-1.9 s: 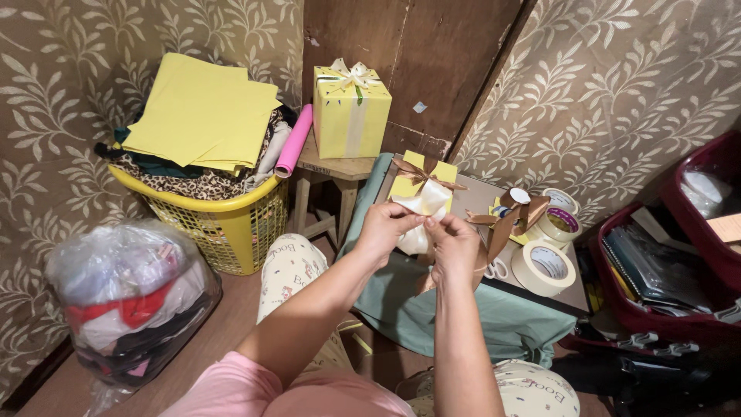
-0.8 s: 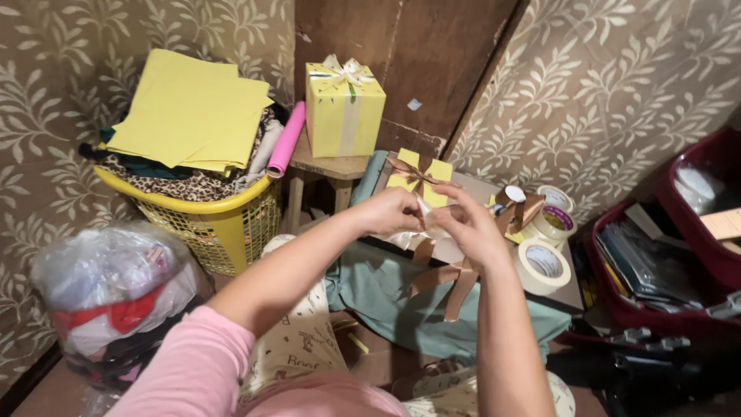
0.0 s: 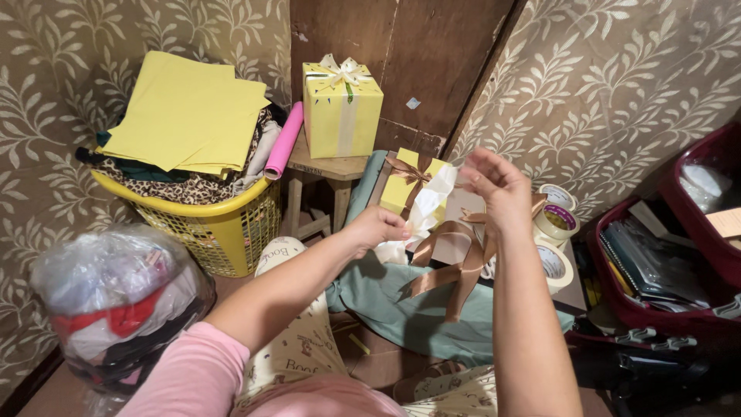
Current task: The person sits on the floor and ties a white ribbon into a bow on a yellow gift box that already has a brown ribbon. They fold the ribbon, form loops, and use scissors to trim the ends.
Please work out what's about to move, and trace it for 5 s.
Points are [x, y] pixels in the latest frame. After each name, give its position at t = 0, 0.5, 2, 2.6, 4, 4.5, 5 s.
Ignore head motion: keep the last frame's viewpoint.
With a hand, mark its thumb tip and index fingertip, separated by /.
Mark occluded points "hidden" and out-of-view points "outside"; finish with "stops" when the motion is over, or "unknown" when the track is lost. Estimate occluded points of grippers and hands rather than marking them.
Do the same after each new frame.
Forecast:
white satin ribbon: [421, 213] [410, 208] [427, 203] [414, 216] [401, 212] [410, 204] [408, 215]
short brown ribbon piece: [452, 231] [452, 231] [452, 231] [452, 231] [452, 231] [440, 165] [411, 139]
left hand: [409, 235]/[407, 234] [408, 211]/[409, 215] [397, 215]/[397, 204] [413, 221]/[416, 223] [401, 209]/[402, 210] [408, 202]/[406, 206] [407, 212]/[403, 215]
right hand: [474, 175]/[479, 153] [417, 218]/[421, 213] [431, 208]/[437, 204] [420, 223]/[420, 215] [498, 232]/[494, 226] [456, 238]/[460, 220] [457, 220]/[451, 214]

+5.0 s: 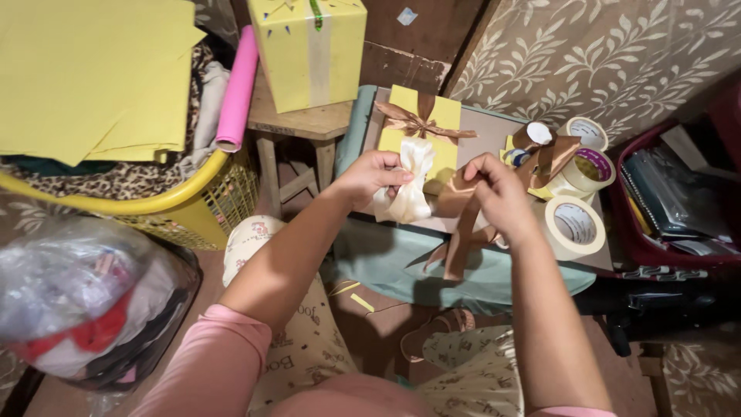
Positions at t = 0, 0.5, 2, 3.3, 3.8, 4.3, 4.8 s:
white satin ribbon: [411, 180] [384, 188] [383, 183] [389, 191] [377, 189] [403, 188] [405, 188]
short brown ribbon piece: [461, 197] [411, 195] [401, 204] [439, 222] [433, 172] [430, 175] [426, 224]
left hand: [410, 176]/[404, 180] [384, 186]/[381, 191] [386, 182]/[388, 182] [394, 191]/[396, 186] [379, 185]/[383, 182] [402, 179]/[408, 175] [403, 179]/[408, 176]
right hand: [476, 184]/[468, 177] [419, 178]/[416, 164] [402, 192]/[399, 182] [403, 197]/[399, 181] [457, 177]/[446, 143] [438, 170]/[445, 165] [427, 187]/[423, 181]

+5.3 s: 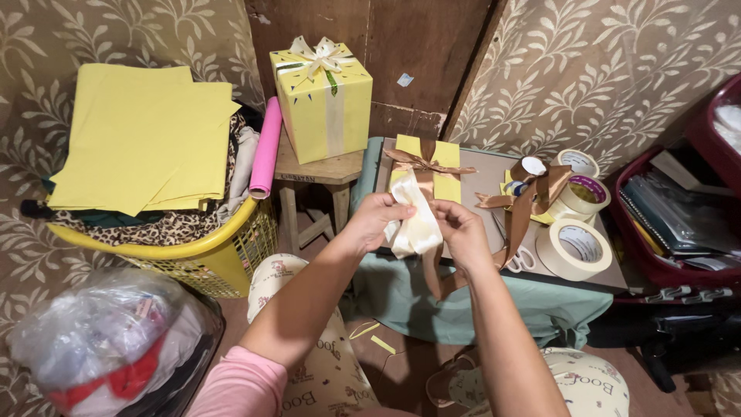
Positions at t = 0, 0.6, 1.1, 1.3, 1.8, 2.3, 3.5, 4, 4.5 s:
white satin ribbon: [415, 215] [392, 198] [404, 202] [406, 203] [407, 199] [410, 191] [418, 196] [406, 189] [415, 202]
short brown ribbon piece: [432, 257] [424, 226] [402, 218] [405, 220] [423, 217] [418, 211] [408, 216] [408, 219] [407, 223]
left hand: [410, 208]/[414, 204] [388, 186]/[392, 185] [399, 192]/[396, 198] [399, 193]/[399, 195] [399, 189]/[406, 189] [407, 192]/[406, 196] [412, 196]/[414, 195] stops
right hand: [431, 222]/[429, 207] [449, 255]/[441, 243] [429, 262]/[410, 252] [426, 241]/[412, 234] [425, 254]/[415, 239] [431, 222]/[429, 215] [415, 218]/[421, 218] [413, 202]/[434, 195] [420, 202]/[422, 201]

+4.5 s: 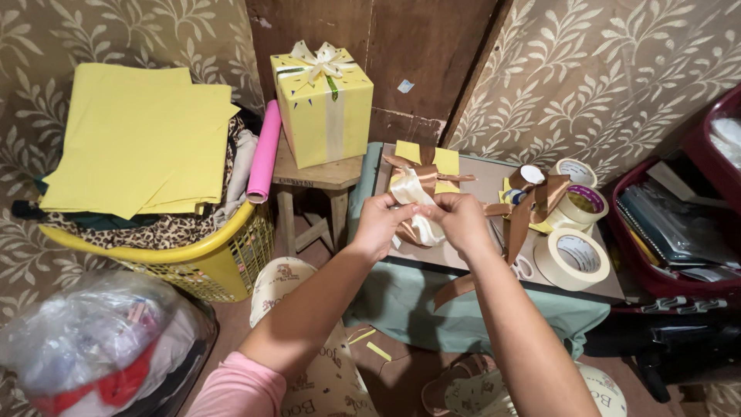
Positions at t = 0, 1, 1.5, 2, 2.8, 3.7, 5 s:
white satin ribbon: [417, 208] [433, 218] [430, 220] [428, 223] [417, 214] [405, 213] [398, 195]
short brown ribbon piece: [409, 229] [421, 243] [424, 245] [422, 251] [416, 246] [408, 241] [410, 220]
left hand: [416, 206]/[419, 201] [407, 212]/[405, 197] [413, 213]/[411, 202] [415, 220]/[417, 215] [409, 217]/[411, 214] [404, 212]/[405, 207] [395, 197]/[397, 193]
right hand: [421, 208]/[423, 208] [439, 219]/[439, 221] [434, 223]/[433, 221] [434, 223]/[432, 221] [420, 217]/[419, 217] [411, 214]/[413, 214] [447, 219]/[428, 206]

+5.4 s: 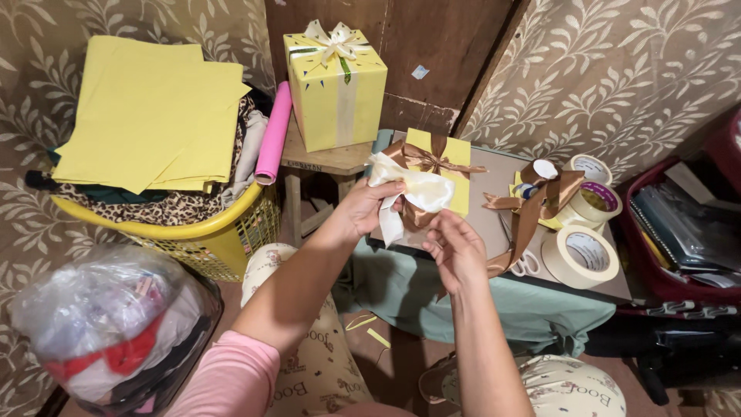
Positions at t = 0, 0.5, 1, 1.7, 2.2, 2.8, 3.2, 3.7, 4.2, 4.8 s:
white satin ribbon: [410, 185] [413, 196] [410, 198] [411, 206] [419, 202] [394, 167] [403, 168] [452, 172] [446, 162] [456, 171]
short brown ribbon piece: [417, 211] [413, 220] [418, 227] [417, 226] [419, 223] [420, 189] [425, 189] [472, 192] [465, 183] [479, 191]
long brown ribbon: [527, 219] [527, 219] [527, 219] [527, 219] [527, 219] [527, 219] [527, 219] [542, 230] [567, 201] [556, 224]
left hand: [402, 185]/[403, 178] [409, 194]/[410, 188] [417, 206]/[418, 200] [418, 206]/[418, 200] [414, 196]/[415, 191] [391, 168]/[389, 163] [401, 170]/[400, 162] [448, 175]/[450, 173] [442, 166]/[443, 159] [452, 175]/[454, 175]
right hand: [445, 225]/[440, 215] [442, 222]/[454, 202] [424, 207]/[428, 197] [431, 205]/[433, 193] [452, 195]/[443, 194] [417, 238]/[408, 242] [468, 248]/[472, 231] [512, 264]/[507, 250] [573, 202]/[591, 186] [520, 268]/[518, 263]

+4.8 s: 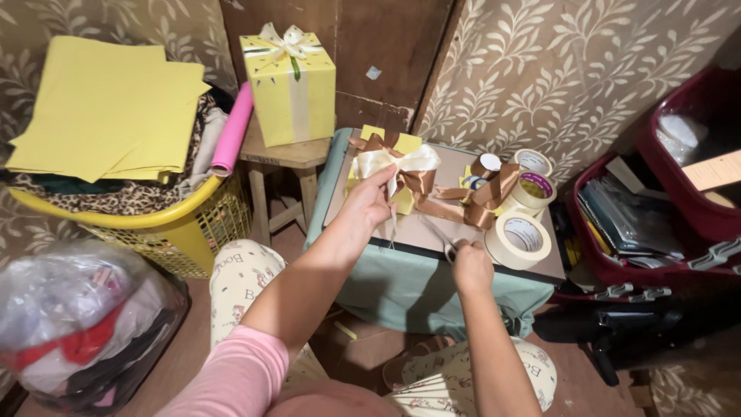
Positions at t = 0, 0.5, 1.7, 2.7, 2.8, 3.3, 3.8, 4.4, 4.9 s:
white satin ribbon: [396, 164] [393, 157] [386, 141] [393, 146] [395, 147] [400, 162] [399, 198] stops
short brown ribbon piece: [417, 182] [412, 180] [405, 167] [415, 163] [417, 165] [421, 180] [413, 221] [410, 211] [417, 213]
white-handled scissors: [447, 241] [455, 248] [427, 263] [404, 259] [404, 257] [409, 282] [441, 237] [443, 231] [443, 231]
left hand: [392, 168]/[395, 168] [390, 157]/[388, 158] [382, 147]/[382, 142] [391, 148]/[388, 143] [393, 151]/[389, 145] [397, 163]/[394, 158] [396, 195]/[394, 188] [394, 193]/[392, 185] [396, 197]/[399, 194]
right hand: [462, 254]/[461, 250] [457, 273]/[460, 243] [425, 281]/[450, 247] [399, 280]/[434, 261] [399, 275]/[433, 259] [416, 293]/[431, 271] [456, 240]/[460, 235] [386, 236]/[406, 225] [403, 237]/[408, 231]

